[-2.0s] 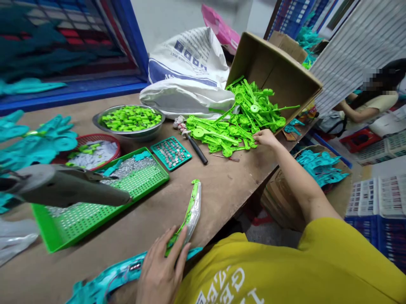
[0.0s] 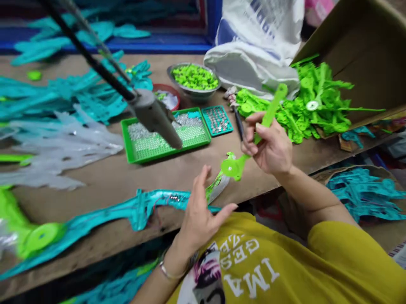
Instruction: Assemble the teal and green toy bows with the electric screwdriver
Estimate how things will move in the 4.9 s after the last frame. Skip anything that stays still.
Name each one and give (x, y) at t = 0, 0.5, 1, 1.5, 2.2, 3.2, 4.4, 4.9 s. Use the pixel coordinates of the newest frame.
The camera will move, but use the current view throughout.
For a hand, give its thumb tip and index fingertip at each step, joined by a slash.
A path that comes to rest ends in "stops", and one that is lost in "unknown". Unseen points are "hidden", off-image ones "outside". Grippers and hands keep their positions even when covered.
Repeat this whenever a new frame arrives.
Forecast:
green limb cover with round hub: (255, 142) (228, 206) (227, 195) (225, 197) (231, 201) (221, 185) (249, 164) (246, 164)
green bow limb with clear blade: (220, 181) (220, 181) (220, 179) (220, 179) (219, 178) (212, 182) (214, 193) (212, 194)
left hand: (229, 199)/(209, 169) (207, 227)/(208, 212) (206, 214)/(207, 197) (206, 214)/(207, 200) (208, 210)/(208, 203) (208, 206)/(197, 186) (196, 202)/(198, 200) (201, 207)/(202, 200)
right hand: (252, 124)/(245, 121) (245, 156)/(245, 156) (231, 156)/(234, 154) (229, 154)/(232, 154) (227, 153)/(230, 153) (229, 153)/(225, 151) (208, 188)/(208, 189) (209, 185)/(207, 189)

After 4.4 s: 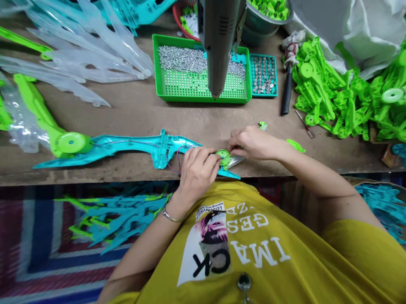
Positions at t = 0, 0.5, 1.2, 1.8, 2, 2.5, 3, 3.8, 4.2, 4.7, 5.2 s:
green limb cover with round hub: (287, 142) (284, 140) (287, 140) (289, 140) (287, 138) (281, 138) hidden hidden (299, 146) (314, 148) (297, 152)
green bow limb with clear blade: (237, 159) (234, 159) (239, 155) (239, 158) (238, 159) (239, 159) (246, 151) (246, 148) stops
left hand: (219, 161)/(221, 160) (221, 167)/(223, 161) (220, 166)/(223, 162) (227, 171)/(222, 161) (226, 171)/(222, 161) (228, 173)/(223, 161) (229, 169)/(222, 162) stops
right hand: (233, 151)/(231, 152) (234, 149)/(230, 152) (239, 137)/(232, 140) (234, 148)/(229, 152) (234, 148)/(230, 152) (232, 151)/(230, 151) (271, 125)/(270, 128) (263, 127)/(268, 125) (261, 126)/(270, 124) (292, 104)/(293, 110) (266, 128)/(266, 129)

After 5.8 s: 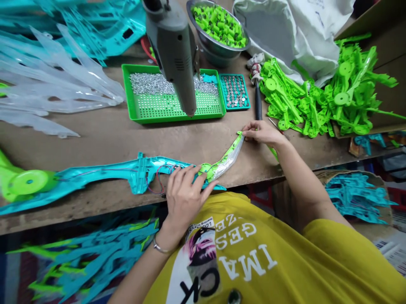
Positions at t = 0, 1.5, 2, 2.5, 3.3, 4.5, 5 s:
green limb cover with round hub: (273, 150) (272, 150) (273, 149) (271, 160) (229, 159) (225, 158) (222, 158)
left hand: (215, 181)/(207, 175) (207, 179)/(207, 174) (207, 180)/(207, 175) (216, 188)/(209, 174) (215, 183)/(206, 174) (209, 184)/(206, 175) (212, 184)/(198, 170)
right hand: (239, 137)/(243, 133) (235, 134)/(243, 135) (240, 130)/(247, 132) (284, 111)/(266, 112) (246, 118)/(248, 124) (241, 133)/(245, 130) (239, 134)/(242, 131)

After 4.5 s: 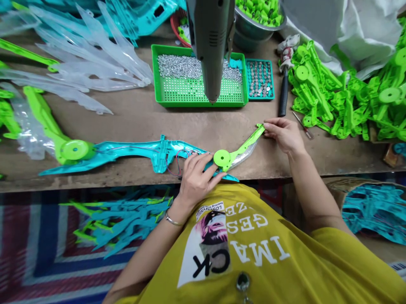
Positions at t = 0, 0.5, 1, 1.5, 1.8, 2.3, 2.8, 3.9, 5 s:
left hand: (223, 173)/(221, 164) (226, 174)/(215, 157) (233, 171)/(215, 143) (231, 167)/(215, 136) (227, 162)/(212, 132) (234, 170)/(220, 143) (229, 169)/(226, 152) (233, 168)/(229, 146) (219, 164)/(220, 158)
right hand: (262, 126)/(265, 123) (258, 127)/(262, 124) (257, 126)/(262, 124) (257, 126)/(261, 124) (257, 126)/(260, 125) (256, 126)/(260, 124) (255, 128)/(259, 125) (255, 125)/(259, 128) (236, 149)/(243, 141)

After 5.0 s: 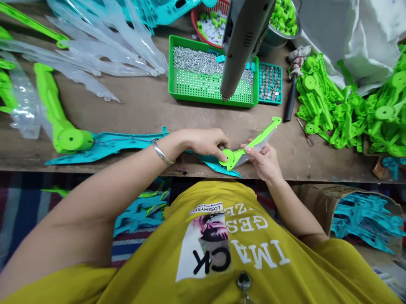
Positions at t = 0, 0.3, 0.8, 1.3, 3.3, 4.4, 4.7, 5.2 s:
teal toy bow body with wiring: (151, 141) (151, 141) (151, 141) (151, 141) (132, 130) (150, 135) stops
left hand: (225, 161)/(225, 156) (228, 158)/(229, 152) (223, 158)/(230, 153) (224, 157)/(232, 152) (222, 146)/(237, 151) (214, 142)/(221, 129) (231, 153)/(229, 149) (231, 154)/(229, 149)
right hand: (245, 148)/(250, 141) (241, 149)/(245, 144) (241, 149)/(245, 144) (242, 147)/(245, 144) (253, 142)/(254, 140) (239, 146)/(244, 145) (240, 147)/(245, 145) (228, 158)/(232, 153)

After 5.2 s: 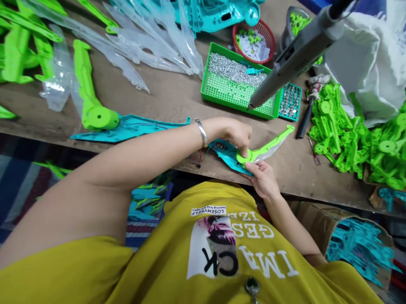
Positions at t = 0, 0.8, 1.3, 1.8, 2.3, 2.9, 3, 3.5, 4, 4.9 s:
green limb cover with round hub: (265, 149) (263, 151) (258, 151) (264, 154) (258, 150) (261, 145) (259, 145) (255, 137) stops
green bow limb with clear blade: (268, 153) (265, 155) (259, 156) (264, 159) (258, 155) (261, 151) (259, 150) (255, 143) stops
teal toy bow body with wiring: (174, 127) (174, 127) (167, 125) (172, 127) (166, 123) (161, 119) stops
grey electric screwdriver: (297, 56) (297, 56) (297, 56) (297, 56) (297, 56) (297, 56) (297, 56) (339, 36) (314, 69) (349, 95)
left hand: (247, 160)/(243, 155) (244, 158)/(241, 154) (241, 155)/(239, 155) (237, 162)/(236, 159) (232, 158)/(229, 154) (228, 154)/(228, 151) (227, 152)/(228, 149) (234, 172)/(240, 156) (226, 164)/(238, 153) (228, 164)/(238, 154)
right hand: (245, 164)/(246, 159) (241, 164)/(245, 159) (259, 147)/(251, 152) (271, 139)/(267, 144) (272, 129)/(272, 133) (283, 116)/(282, 120) (282, 111)/(292, 103) (280, 65)/(290, 51) (278, 66)/(279, 65) (291, 100)/(294, 96)

